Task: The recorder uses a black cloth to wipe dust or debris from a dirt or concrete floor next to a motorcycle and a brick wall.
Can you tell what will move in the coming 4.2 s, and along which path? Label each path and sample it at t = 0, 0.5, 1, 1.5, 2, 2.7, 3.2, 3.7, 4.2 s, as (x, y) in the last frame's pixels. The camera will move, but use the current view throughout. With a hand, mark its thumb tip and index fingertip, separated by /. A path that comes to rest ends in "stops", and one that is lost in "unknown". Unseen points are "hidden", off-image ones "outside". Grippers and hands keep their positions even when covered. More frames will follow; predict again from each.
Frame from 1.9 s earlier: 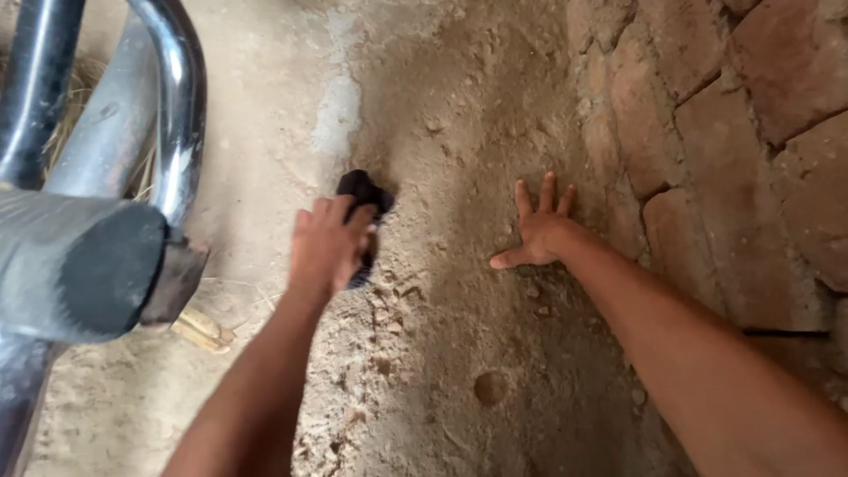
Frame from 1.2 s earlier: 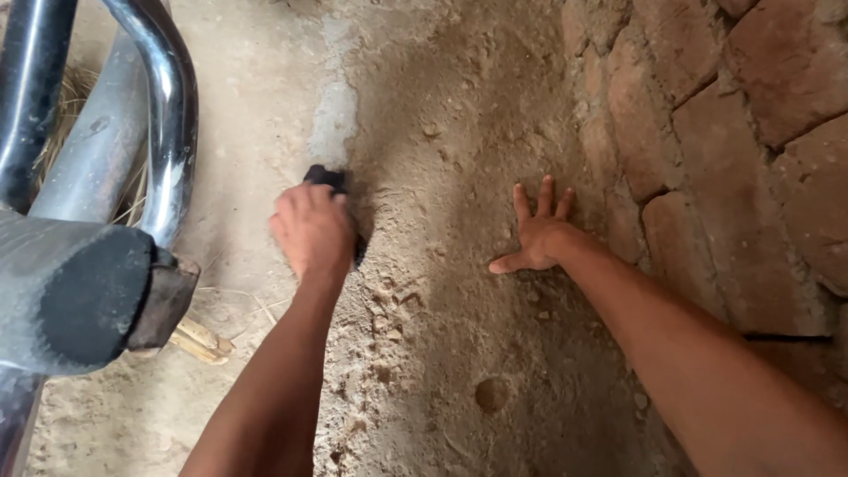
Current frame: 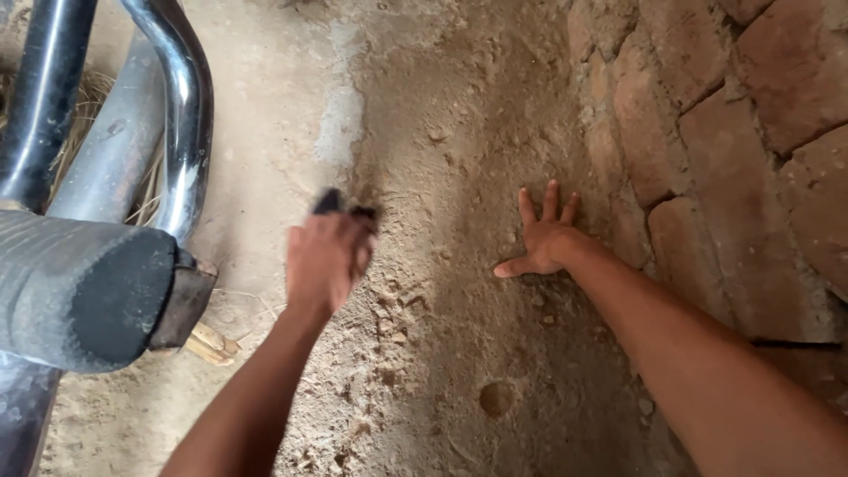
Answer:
black cloth: (342, 216) (347, 210) (319, 195) (382, 217) (451, 233) (430, 234) (544, 191) (446, 204) (475, 223)
left hand: (360, 236)/(354, 219) (374, 225)/(362, 212) (332, 182)/(314, 183) (407, 244)/(413, 227) (459, 271)/(476, 250) (402, 204)/(382, 179) (401, 227)/(373, 186) (396, 241)/(369, 184) (403, 262)/(371, 177)
right hand: (499, 275)/(528, 193) (498, 278)/(526, 194) (499, 275)/(528, 191) (497, 276)/(526, 193) (497, 277)/(526, 195) (431, 288)/(427, 200) (543, 218)/(548, 192) (438, 224)/(439, 211) (450, 242)/(458, 231)

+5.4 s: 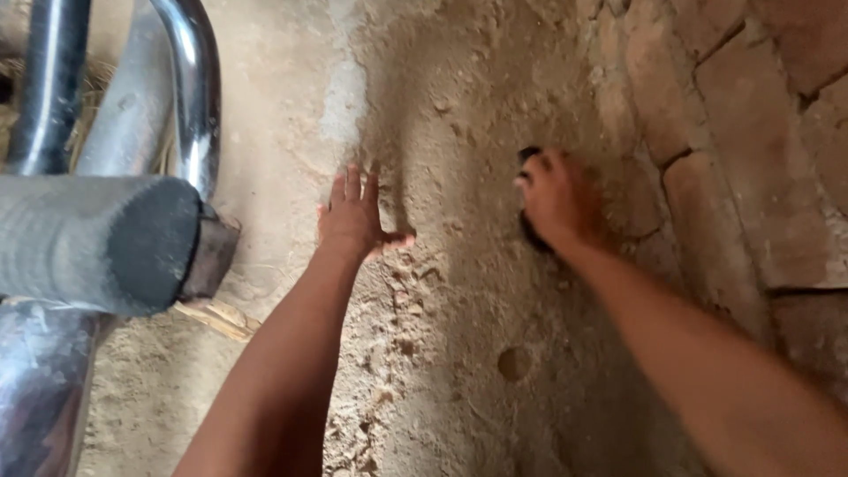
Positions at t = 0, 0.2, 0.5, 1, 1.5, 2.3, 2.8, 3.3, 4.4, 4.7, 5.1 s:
black cloth: (537, 196) (573, 201) (461, 209) (585, 203) (549, 183) (572, 208) (568, 210) (573, 247) (511, 253) (548, 239) (496, 244)
left hand: (413, 247)/(372, 165) (411, 249)/(372, 166) (414, 250)/(374, 170) (415, 247)/(373, 169) (415, 244)/(374, 168) (441, 258)/(399, 187) (454, 259)/(407, 193) (453, 276)/(407, 217) (442, 310)/(415, 262) stops
right hand: (518, 184)/(528, 172) (559, 183)/(572, 173) (447, 232)/(444, 212) (575, 189)/(584, 178) (532, 207)/(541, 187) (547, 218)/(566, 185) (550, 224)/(562, 193) (567, 269)/(569, 246) (534, 289)/(500, 265) (552, 270)/(545, 246) (500, 277)/(482, 263)

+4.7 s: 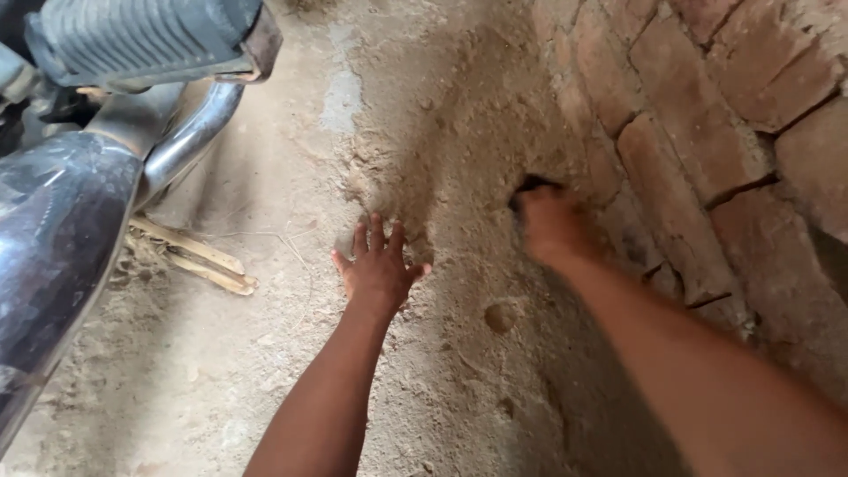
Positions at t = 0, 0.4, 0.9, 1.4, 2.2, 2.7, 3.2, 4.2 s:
black cloth: (534, 196) (483, 197) (504, 215) (579, 235) (554, 180) (543, 241) (482, 262) (448, 239)
left hand: (430, 270)/(399, 222) (431, 269)/(401, 222) (430, 268)/(399, 221) (428, 271)/(398, 224) (429, 263)/(399, 219) (429, 263)/(399, 219) (430, 262)/(400, 218) (446, 252)/(444, 203)
right hand: (541, 225)/(531, 205) (489, 230)/(469, 220) (513, 256)/(481, 234) (564, 256)/(560, 222) (541, 228)/(539, 183) (538, 236)/(526, 216) (501, 273)/(474, 251) (470, 206)/(471, 212)

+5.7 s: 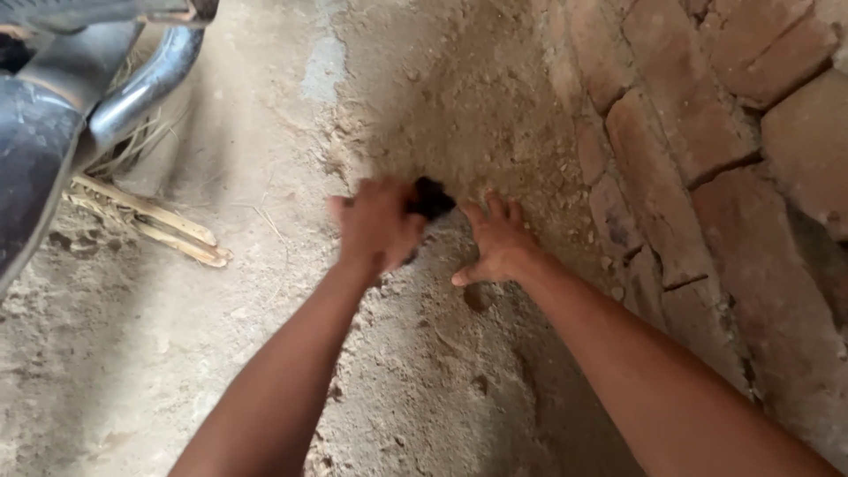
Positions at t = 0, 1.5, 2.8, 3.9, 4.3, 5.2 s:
black cloth: (421, 208) (317, 209) (357, 167) (394, 230) (314, 224) (392, 245)
left hand: (426, 229)/(420, 200) (330, 230)/(318, 216) (375, 199)/(356, 179) (423, 247)/(403, 234) (344, 242)/(316, 237) (402, 274)/(388, 261)
right hand: (459, 287)/(469, 201) (471, 291)/(469, 202) (477, 299)/(473, 200) (452, 289)/(471, 209) (449, 261)/(472, 201) (450, 263)/(470, 204)

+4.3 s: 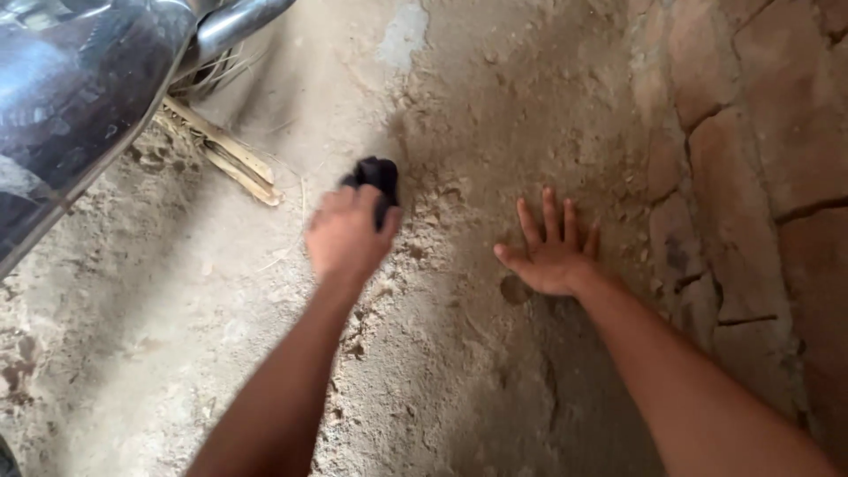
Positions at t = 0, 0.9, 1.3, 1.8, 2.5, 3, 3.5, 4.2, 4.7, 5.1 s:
black cloth: (371, 189) (441, 225) (358, 215) (397, 242) (418, 235) (427, 212) (346, 193) (390, 231) (350, 212) (388, 268)
left hand: (396, 212)/(370, 202) (446, 256)/(434, 240) (387, 236)/(362, 233) (427, 262)/(407, 242) (424, 212)/(411, 201) (430, 252)/(435, 218) (363, 223)/(343, 199) (405, 256)/(383, 248) (366, 232)/(341, 230) (387, 285)/(371, 281)

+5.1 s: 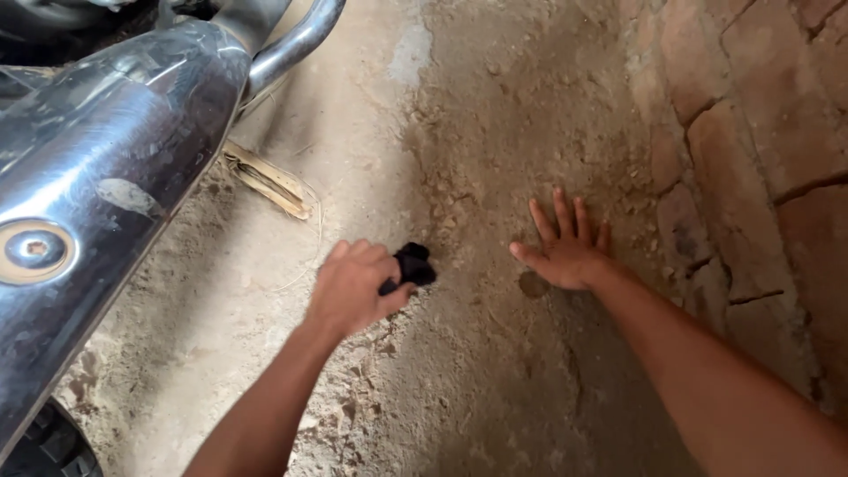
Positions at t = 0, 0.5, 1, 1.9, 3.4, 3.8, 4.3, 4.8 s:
black cloth: (408, 269) (393, 258) (340, 219) (352, 243) (464, 248) (510, 248) (452, 252) (399, 278)
left hand: (409, 284)/(394, 282) (431, 265)/(410, 264) (352, 231)/(333, 241) (393, 228)/(374, 228) (379, 264)/(344, 227) stops
right hand: (513, 250)/(538, 199) (513, 252)/(538, 199) (513, 253)/(539, 200) (511, 255)/(537, 203) (433, 262)/(443, 221) (478, 267)/(482, 227) (433, 290)/(425, 254) (386, 309)/(385, 266)

